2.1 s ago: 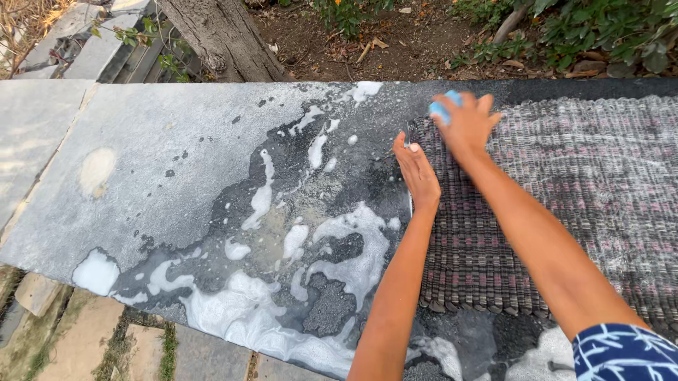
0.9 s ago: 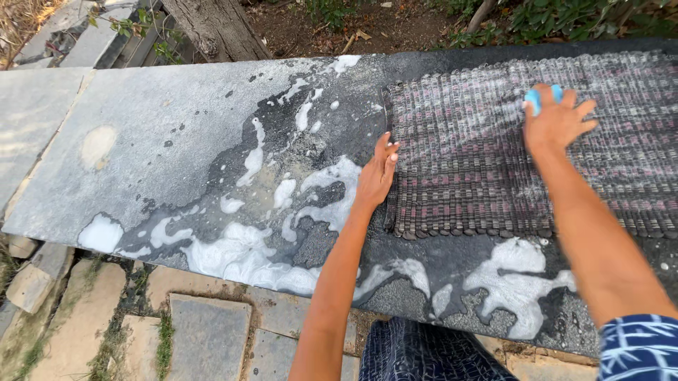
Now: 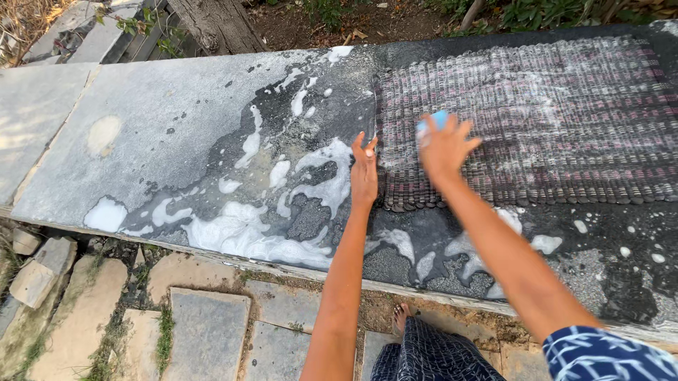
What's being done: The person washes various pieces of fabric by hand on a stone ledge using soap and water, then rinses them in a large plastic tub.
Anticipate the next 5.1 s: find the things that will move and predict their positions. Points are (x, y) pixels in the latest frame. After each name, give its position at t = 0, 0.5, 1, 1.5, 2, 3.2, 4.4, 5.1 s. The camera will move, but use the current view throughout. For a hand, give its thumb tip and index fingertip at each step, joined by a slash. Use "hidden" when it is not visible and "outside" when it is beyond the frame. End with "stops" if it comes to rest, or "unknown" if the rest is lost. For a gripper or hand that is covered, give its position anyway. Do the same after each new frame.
blue soap bar: (433, 126) (512, 151) (411, 150) (502, 172) (486, 163) (469, 180) (471, 170) (471, 170)
left hand: (367, 149)/(361, 133) (383, 164)/(391, 148) (371, 147)/(380, 139) (399, 160)/(393, 145) (408, 154)/(400, 142) (403, 151)/(395, 139) (432, 143)/(418, 132) (449, 139)/(431, 130)
right hand: (429, 134)/(426, 121) (499, 156)/(507, 139) (408, 164)/(404, 145) (486, 181)/(490, 162) (494, 143)/(486, 131) (443, 174)/(473, 156) (522, 193)/(527, 162) (550, 131)/(581, 113)

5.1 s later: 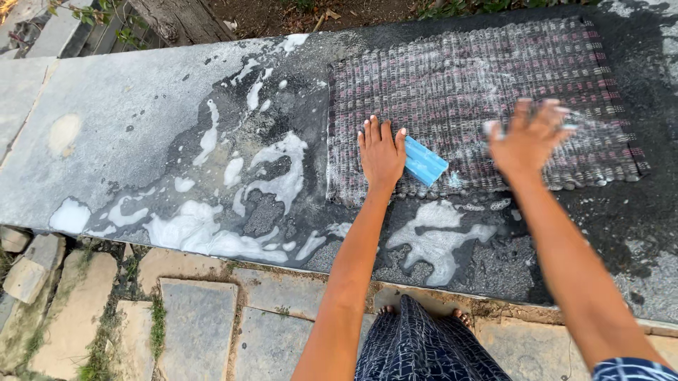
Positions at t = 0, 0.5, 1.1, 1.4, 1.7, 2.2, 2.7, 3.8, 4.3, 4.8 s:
blue soap bar: (423, 161) (423, 161) (423, 161) (423, 161) (423, 161) (423, 161) (423, 161) (569, 164) outside outside
left hand: (402, 130)/(386, 121) (397, 129)/(382, 123) (383, 138)/(379, 118) (382, 106)/(378, 86) (379, 91)/(378, 72) (369, 80)/(353, 67) (387, 113)/(375, 93) (531, 163)/(530, 137) (577, 157)/(571, 127) (566, 165)/(547, 131)
right hand: (498, 118)/(530, 97) (551, 125)/(569, 96) (492, 123)/(492, 95) (448, 74)/(459, 55) (453, 90)/(453, 69) (382, 62)/(390, 43) (400, 122)/(393, 97) (555, 180)/(548, 151) (605, 164)/(621, 133) (540, 109)/(536, 85)

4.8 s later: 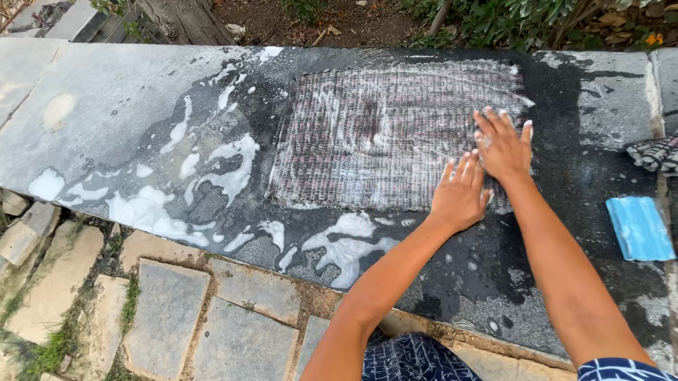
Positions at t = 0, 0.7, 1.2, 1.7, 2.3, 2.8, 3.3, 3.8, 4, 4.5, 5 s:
left hand: (489, 187)/(478, 155) (446, 143)/(455, 123) (483, 168)/(500, 150) (478, 95)/(480, 79) (371, 68)/(358, 49) (343, 75)/(332, 58) (350, 105)/(342, 94) (367, 124)/(363, 102) (319, 112)/(305, 96) (320, 140)/(302, 124) (327, 144)/(304, 133)
right hand: (478, 134)/(477, 112) (505, 139)/(507, 112) (509, 126)/(510, 105) (503, 116)/(506, 90) (512, 104)/(519, 80) (429, 95)/(431, 76) (377, 110)/(377, 92) (382, 106)/(378, 83) (382, 117)/(376, 98) (384, 142)/(378, 120) (380, 154)/(380, 131)

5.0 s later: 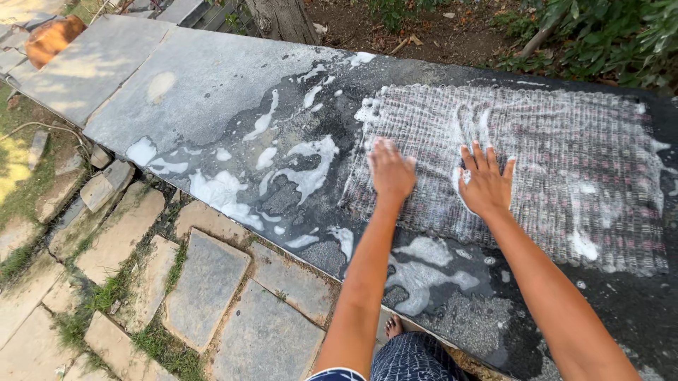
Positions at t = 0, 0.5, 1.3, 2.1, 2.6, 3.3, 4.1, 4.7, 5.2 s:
left hand: (409, 152)/(388, 136) (414, 183)/(397, 166) (391, 185)/(380, 160) (446, 209)/(453, 179) (428, 185)/(428, 161) (442, 181)/(452, 157) (450, 186)/(454, 155) (455, 168)/(456, 136) (449, 159)/(451, 130)
right hand: (461, 172)/(465, 148) (459, 187)/(463, 163) (460, 196)/(459, 169) (464, 197)/(461, 169) (437, 194)/(449, 166) (452, 193)/(466, 166) (456, 212)/(465, 184) (461, 171)/(466, 147) (554, 135)/(583, 118)

